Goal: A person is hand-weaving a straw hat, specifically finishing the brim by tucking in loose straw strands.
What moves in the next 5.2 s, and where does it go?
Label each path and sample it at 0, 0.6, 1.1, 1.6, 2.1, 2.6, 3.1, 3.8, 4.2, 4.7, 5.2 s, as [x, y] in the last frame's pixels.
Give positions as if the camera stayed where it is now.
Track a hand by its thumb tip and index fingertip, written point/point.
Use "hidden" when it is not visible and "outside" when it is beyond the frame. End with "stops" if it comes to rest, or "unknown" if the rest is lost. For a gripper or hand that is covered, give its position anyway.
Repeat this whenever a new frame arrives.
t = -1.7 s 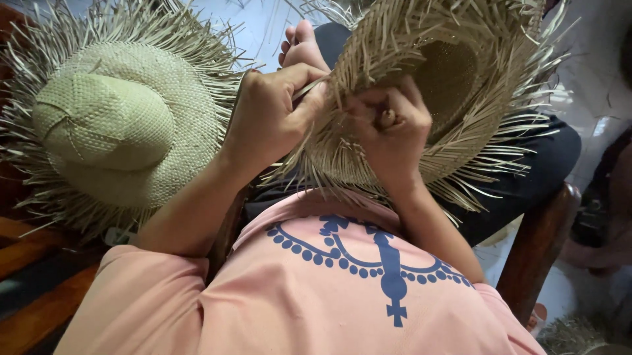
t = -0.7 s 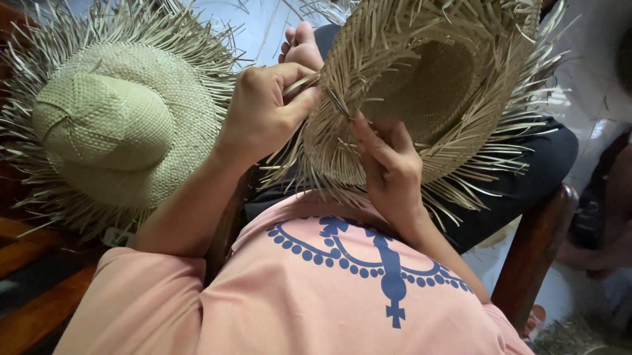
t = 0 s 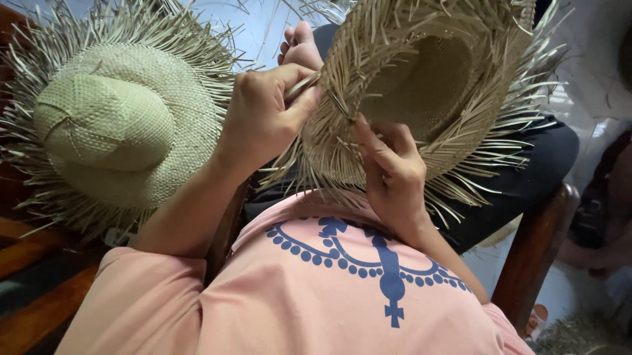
left hand: [321, 90]/[312, 100] [322, 92]/[322, 92] [323, 88]/[311, 103] [325, 85]/[325, 89] [326, 91]/[312, 107] [325, 88]/[320, 97] [326, 92]/[324, 97] [328, 90]/[311, 107] [331, 79]/[326, 96] [328, 85]/[305, 113] [323, 88]/[331, 102]
right hand: [371, 146]/[358, 124] [372, 147]/[361, 122] [361, 146]/[357, 122] [367, 142]/[358, 122] [361, 143]/[358, 124] [363, 145]/[357, 125] [354, 150]/[352, 128] [362, 140]/[354, 123] [355, 139]/[358, 118] [352, 139]/[357, 119] [353, 126]/[364, 102]

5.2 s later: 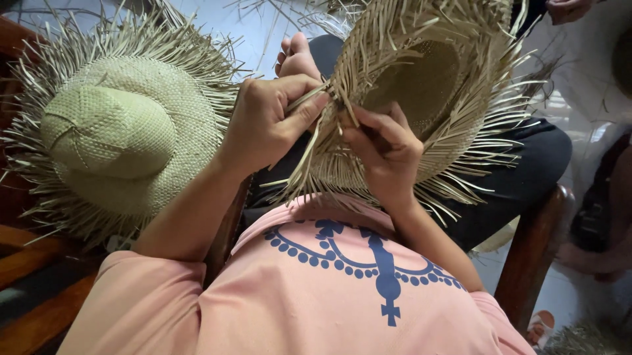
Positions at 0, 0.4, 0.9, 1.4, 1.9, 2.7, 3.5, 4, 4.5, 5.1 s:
tan straw hat with fringed brim: [413, 91] [415, 91] [415, 90] [418, 85] [428, 85] [430, 88] [428, 90] [426, 89] [425, 90] [423, 86]
left hand: [317, 94]/[326, 107] [316, 85]/[314, 85] [322, 100]/[314, 78] [305, 90]/[314, 93] [311, 85]/[313, 84] [313, 91]/[317, 83] [308, 85]/[307, 63] [313, 75]/[302, 80] [323, 113]/[316, 111] [328, 82]/[332, 84]
right hand: [347, 129]/[357, 107] [351, 123]/[358, 105] [345, 127]/[352, 115] [346, 132]/[352, 117] [351, 131]/[357, 118] [347, 135]/[350, 120] [345, 135]/[348, 118] [335, 137]/[347, 116] [339, 128]/[351, 119] [346, 144]/[340, 119]

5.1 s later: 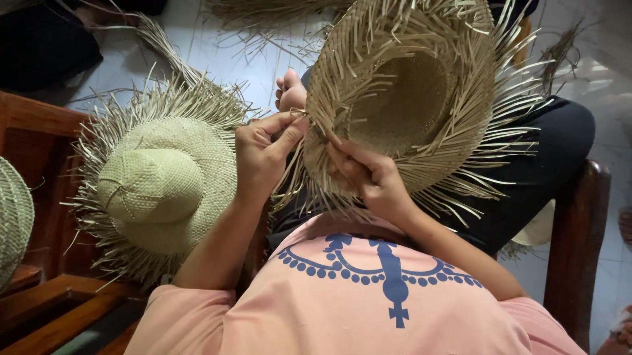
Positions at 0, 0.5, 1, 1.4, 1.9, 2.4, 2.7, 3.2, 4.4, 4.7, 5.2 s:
small wooden-handled weaving tool: [334, 146] [340, 160] [341, 160] [345, 162] [343, 159] [365, 144] [346, 128] [347, 132] [354, 140] [356, 130] [335, 144]
left hand: [309, 115]/[314, 115] [304, 110]/[306, 102] [306, 107]/[308, 101] [304, 109]/[308, 107] [307, 120]/[307, 106] [298, 116]/[306, 114] [303, 115]/[310, 114] [306, 125]/[313, 120] stops
right hand: [341, 165]/[333, 142] [351, 175]/[337, 147] [349, 173]/[335, 146] [347, 179]/[342, 155] [337, 177]/[332, 159] [352, 153]/[348, 147] [322, 128]/[336, 140] [322, 132]/[329, 140] [323, 129]/[332, 135] [324, 124]/[332, 126] [346, 156]/[335, 133]

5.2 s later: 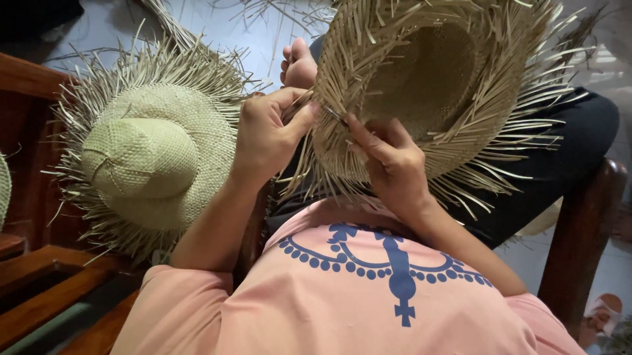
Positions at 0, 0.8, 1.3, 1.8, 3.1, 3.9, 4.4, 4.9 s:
left hand: [316, 104]/[324, 100] [311, 105]/[322, 108] [311, 103]/[319, 99] [306, 92]/[320, 96] [302, 93]/[314, 106] [305, 98]/[320, 104] [304, 99]/[305, 93] [306, 100]/[307, 94]
right hand: [361, 139]/[352, 114] [357, 135]/[348, 114] [356, 132]/[344, 112] [358, 126]/[351, 107] [350, 124]/[358, 113] [340, 136]/[351, 125] stops

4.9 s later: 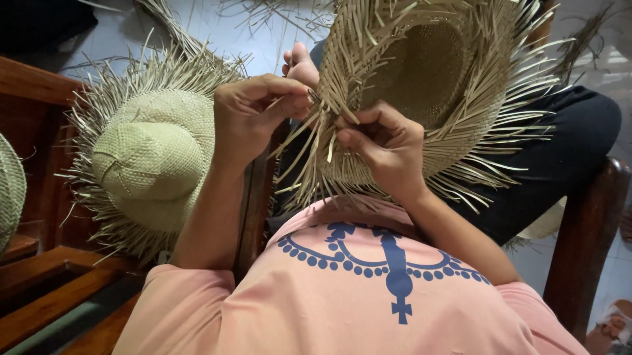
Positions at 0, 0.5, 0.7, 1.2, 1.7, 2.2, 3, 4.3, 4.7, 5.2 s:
small wooden-handled weaving tool: [340, 121] [340, 121] [336, 123] [335, 123] [339, 130] [342, 133] [347, 137] [388, 122] [370, 116] [369, 115]
left hand: [303, 99]/[304, 93] [294, 89]/[312, 94] [296, 87]/[299, 88] [305, 109]/[312, 120] [309, 86]/[318, 98] [304, 83]/[312, 77] [312, 96]/[311, 84] [306, 108]/[322, 100] [317, 116]/[328, 107] [307, 106]/[321, 110]
right hand: [337, 132]/[349, 121] [337, 128]/[348, 119] [333, 133]/[343, 122] [334, 133]/[343, 120] [345, 141]/[332, 115] [359, 153]/[345, 128] [357, 148]/[349, 119] [369, 123]/[370, 119] [332, 111]/[339, 110] [330, 114]/[343, 117]

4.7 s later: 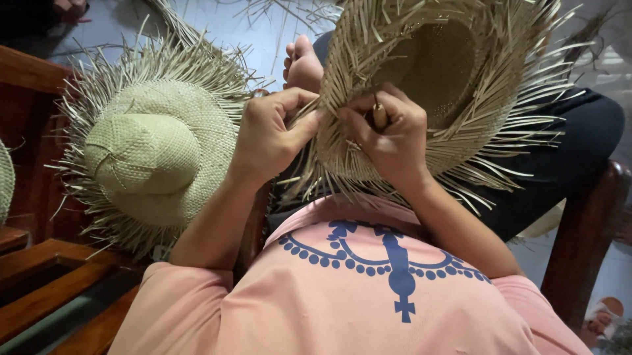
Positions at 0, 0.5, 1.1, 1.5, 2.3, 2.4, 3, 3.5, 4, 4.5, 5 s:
small wooden-handled weaving tool: [379, 114] [379, 114] [380, 109] [355, 119] [352, 115] [351, 115] [348, 111] [349, 113] [349, 110] [345, 114] [353, 115]
left hand: [325, 113]/[337, 104] [315, 103]/[329, 107] [318, 96]/[329, 98] [317, 95]/[331, 99] [320, 97]/[331, 99] [322, 95]/[332, 94] [319, 99]/[328, 97] [327, 94]/[334, 90] [320, 93]/[331, 94] [325, 101]/[335, 101] [291, 87]/[327, 98]
right hand: [340, 108]/[348, 107] [338, 111]/[351, 114] [337, 107]/[348, 107] [368, 133]/[354, 111] [370, 132]/[356, 113] [371, 132]/[354, 111] [362, 129]/[353, 106] [370, 131]/[355, 109] [362, 126]/[354, 105] [353, 120]/[344, 106] [351, 122]/[355, 108]

